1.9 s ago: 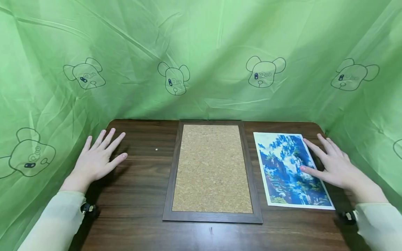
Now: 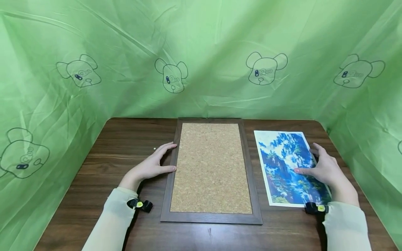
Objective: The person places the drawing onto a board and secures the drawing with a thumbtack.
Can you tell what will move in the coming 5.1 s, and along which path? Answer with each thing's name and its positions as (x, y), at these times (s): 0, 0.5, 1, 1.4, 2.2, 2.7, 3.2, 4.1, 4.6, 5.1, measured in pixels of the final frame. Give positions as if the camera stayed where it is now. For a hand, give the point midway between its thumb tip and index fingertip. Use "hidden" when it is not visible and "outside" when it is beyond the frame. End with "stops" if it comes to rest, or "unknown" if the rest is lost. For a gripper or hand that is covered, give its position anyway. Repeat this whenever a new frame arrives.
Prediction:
blue landscape drawing: (290, 168) (293, 165) (293, 161) (281, 137) (214, 158) (215, 163) stops
right hand: (307, 156) (314, 158) (317, 143) (292, 128) (233, 154) (232, 160) stops

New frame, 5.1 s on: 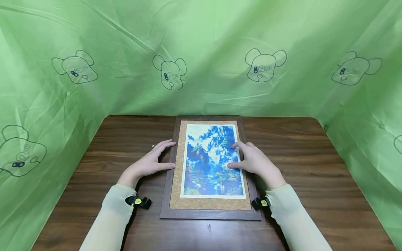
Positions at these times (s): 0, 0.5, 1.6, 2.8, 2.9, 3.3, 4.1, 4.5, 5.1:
small metal thumbtack: (153, 146) (153, 146) (153, 146) (151, 145) (151, 145) (152, 145) (152, 143) (162, 141) (200, 126)
left hand: (174, 154) (174, 155) (149, 143) (147, 143) (147, 143) (148, 143) (148, 142) (161, 138) (197, 125)
right hand: (230, 157) (237, 152) (235, 157) (235, 156) unknown

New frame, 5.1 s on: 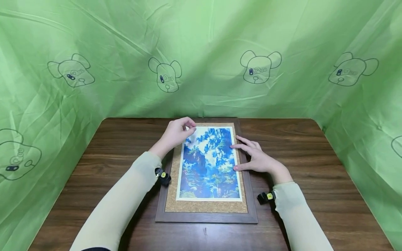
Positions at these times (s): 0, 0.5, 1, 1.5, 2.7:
small metal thumbtack: (195, 128) (205, 125) (206, 125) (207, 127) hidden
left hand: (194, 127) (204, 125) stops

